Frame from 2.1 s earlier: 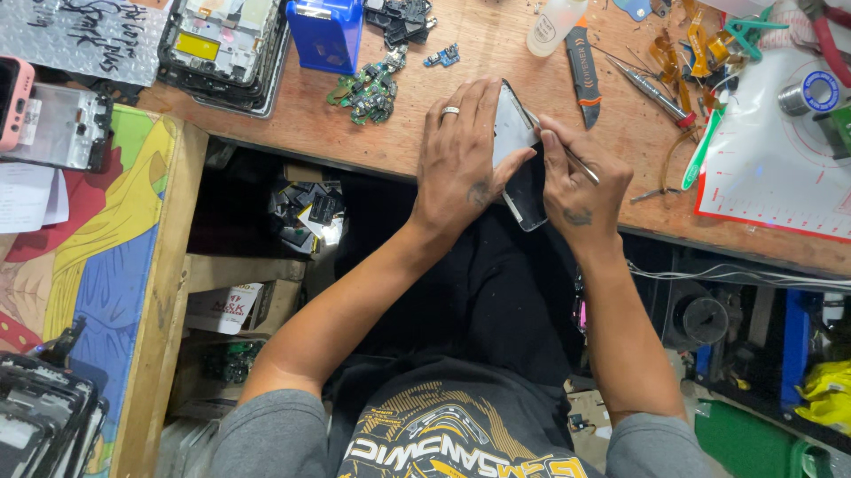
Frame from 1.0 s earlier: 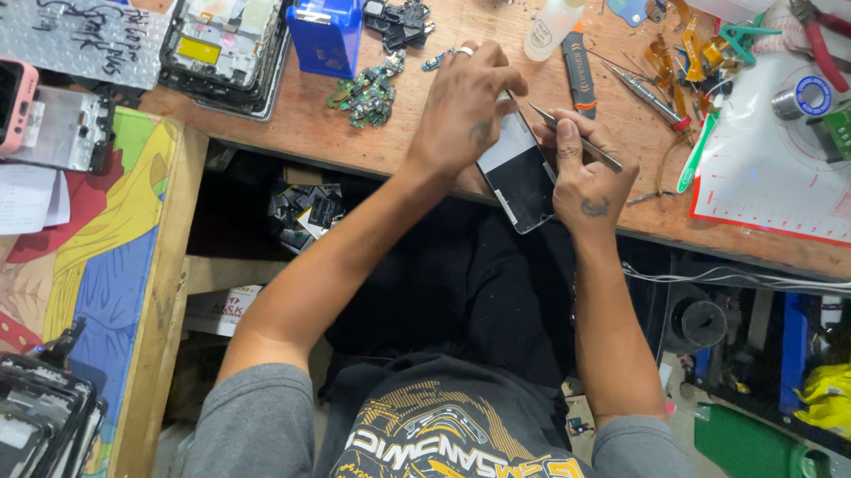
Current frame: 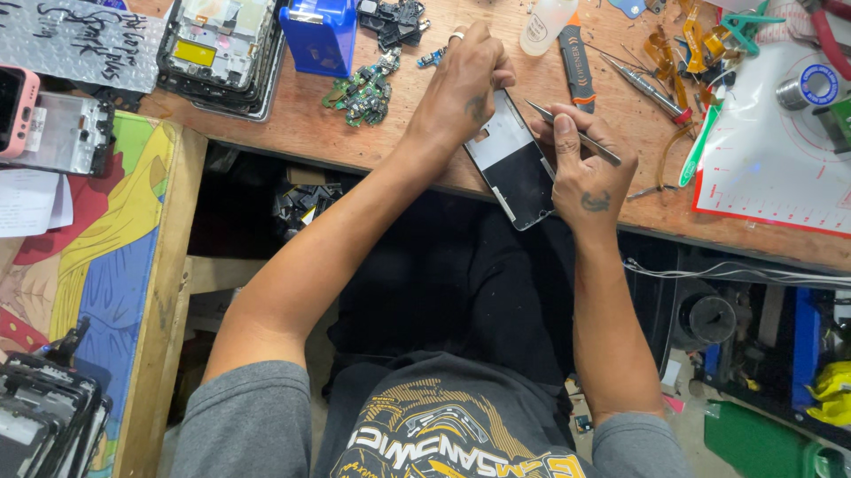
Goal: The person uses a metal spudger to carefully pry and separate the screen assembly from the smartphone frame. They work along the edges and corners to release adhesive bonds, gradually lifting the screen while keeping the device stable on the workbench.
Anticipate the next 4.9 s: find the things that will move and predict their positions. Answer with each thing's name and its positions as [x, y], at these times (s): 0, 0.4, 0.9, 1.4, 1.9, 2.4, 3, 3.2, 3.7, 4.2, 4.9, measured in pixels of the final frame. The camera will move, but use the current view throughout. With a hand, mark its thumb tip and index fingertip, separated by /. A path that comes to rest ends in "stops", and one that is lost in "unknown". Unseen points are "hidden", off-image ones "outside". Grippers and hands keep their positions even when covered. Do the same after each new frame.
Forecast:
metal tweezers (prying tool): [574, 133] [577, 133] [581, 136] [582, 136] [572, 139] [558, 143] [552, 138] [554, 146] [551, 137] [553, 143] [563, 135]
left hand: [494, 76]/[496, 78] [463, 33]/[446, 28] [420, 131]/[398, 112] [415, 161]/[386, 130] [475, 155]/[458, 106] [518, 159]/[489, 92] stops
right hand: [559, 117]/[550, 110] [563, 117]/[556, 109] [570, 124]/[564, 113] [568, 124]/[564, 111] [560, 126]/[559, 111] [548, 130]/[544, 115] [542, 126]/[540, 111] [544, 130]/[542, 116] [541, 124]/[538, 111] [539, 139]/[541, 120] [552, 126]/[541, 113]

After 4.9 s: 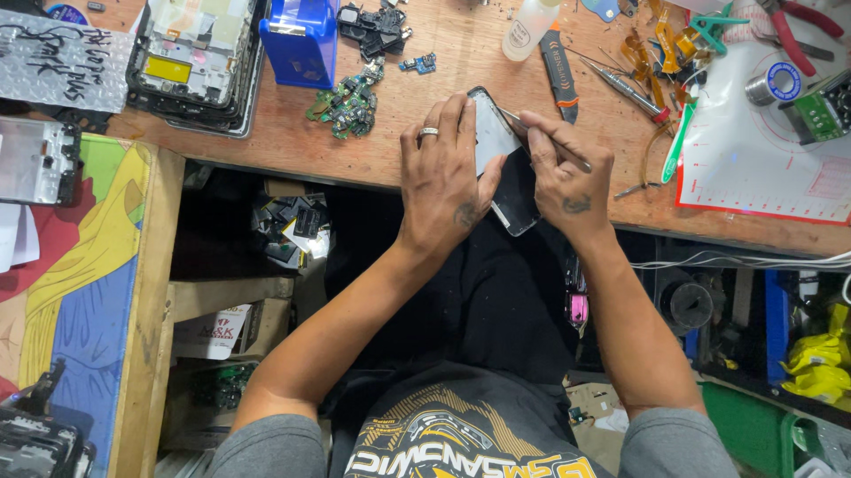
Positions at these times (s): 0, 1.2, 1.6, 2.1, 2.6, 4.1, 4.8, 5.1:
metal tweezers (prying tool): [547, 138] [535, 148] [530, 144] [529, 139] [539, 124] [563, 137] [562, 132] [555, 131]
left hand: [503, 161]/[468, 100] [502, 160]/[467, 98] [500, 160]/[467, 100] [502, 160]/[468, 101] [501, 161]/[468, 100] [503, 102]/[505, 97] [507, 82]/[495, 87] [499, 79]/[495, 77]
right hand: [535, 130]/[524, 117] [527, 141]/[519, 121] [519, 134]/[511, 113] [519, 137]/[511, 117] [523, 116]/[517, 94] [548, 128]/[543, 106] [551, 125]/[547, 101] [545, 129]/[542, 107]

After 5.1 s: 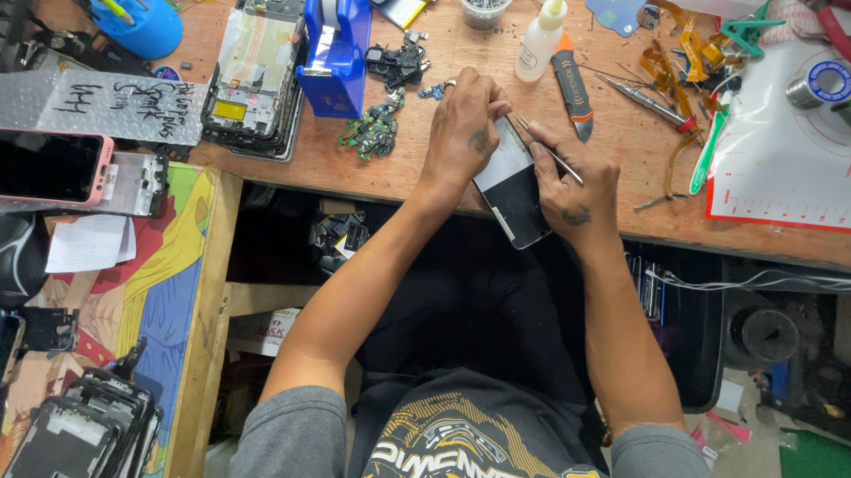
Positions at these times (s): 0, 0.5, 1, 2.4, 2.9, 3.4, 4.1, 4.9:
metal tweezers (prying tool): [548, 149] [537, 150] [543, 158] [527, 155] [534, 149] [558, 124] [552, 131] [516, 159]
left hand: [500, 104]/[497, 103] [491, 90]/[488, 94] [475, 153]/[455, 155] [502, 177]/[475, 127] stops
right hand: [538, 147]/[535, 127] [529, 149]/[525, 128] [532, 152]/[527, 134] [517, 148]/[512, 132] [520, 142]/[516, 128] [542, 117]/[532, 109] [538, 127]/[527, 119] [516, 159]/[499, 134]

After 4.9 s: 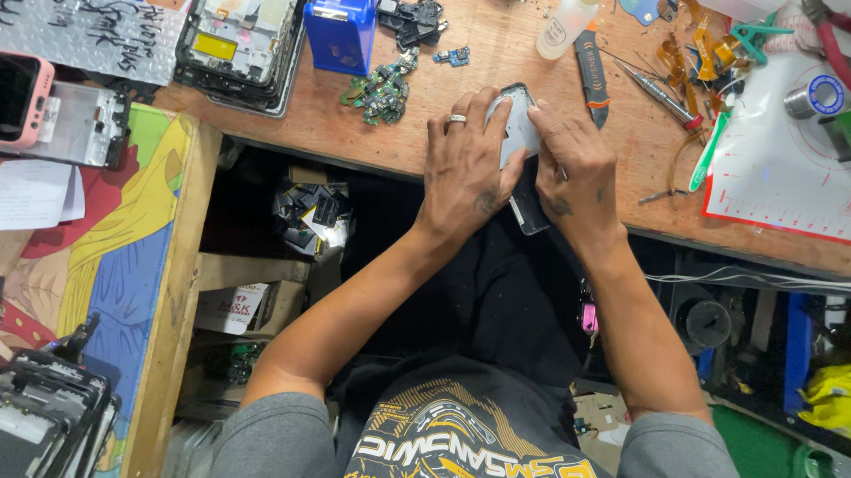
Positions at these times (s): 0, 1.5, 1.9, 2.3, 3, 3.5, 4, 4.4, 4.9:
metal tweezers (prying tool): [548, 138] [578, 142] [580, 140] [578, 140] stops
left hand: [523, 156]/[505, 99] [519, 95]/[521, 79] [522, 81]/[527, 83] [523, 83]/[534, 81] [536, 52]/[519, 62] [530, 120]/[515, 85] stops
right hand: [546, 138]/[534, 109] [563, 140]/[561, 120] stops

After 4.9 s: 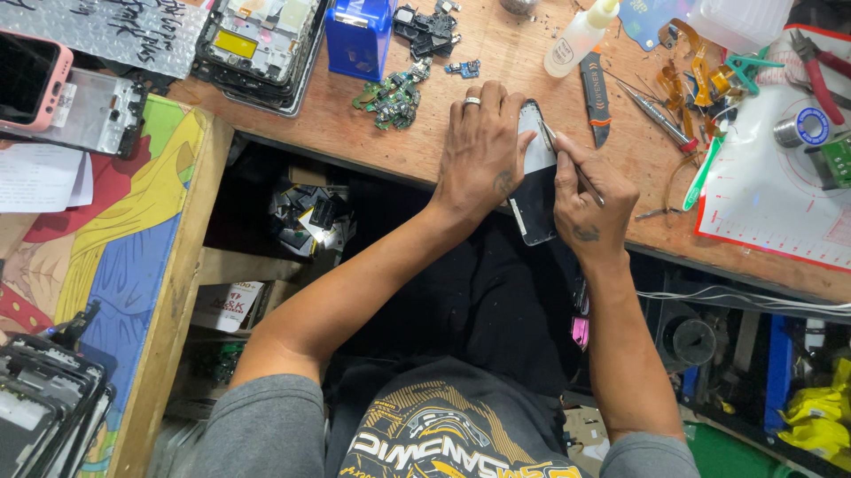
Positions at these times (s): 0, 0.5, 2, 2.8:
metal tweezers (prying tool): [572, 161] [570, 161] [585, 142] [570, 147]
right hand: [564, 151]/[562, 133] [564, 149]/[561, 130] [574, 130]/[566, 120] [561, 138]/[555, 123]

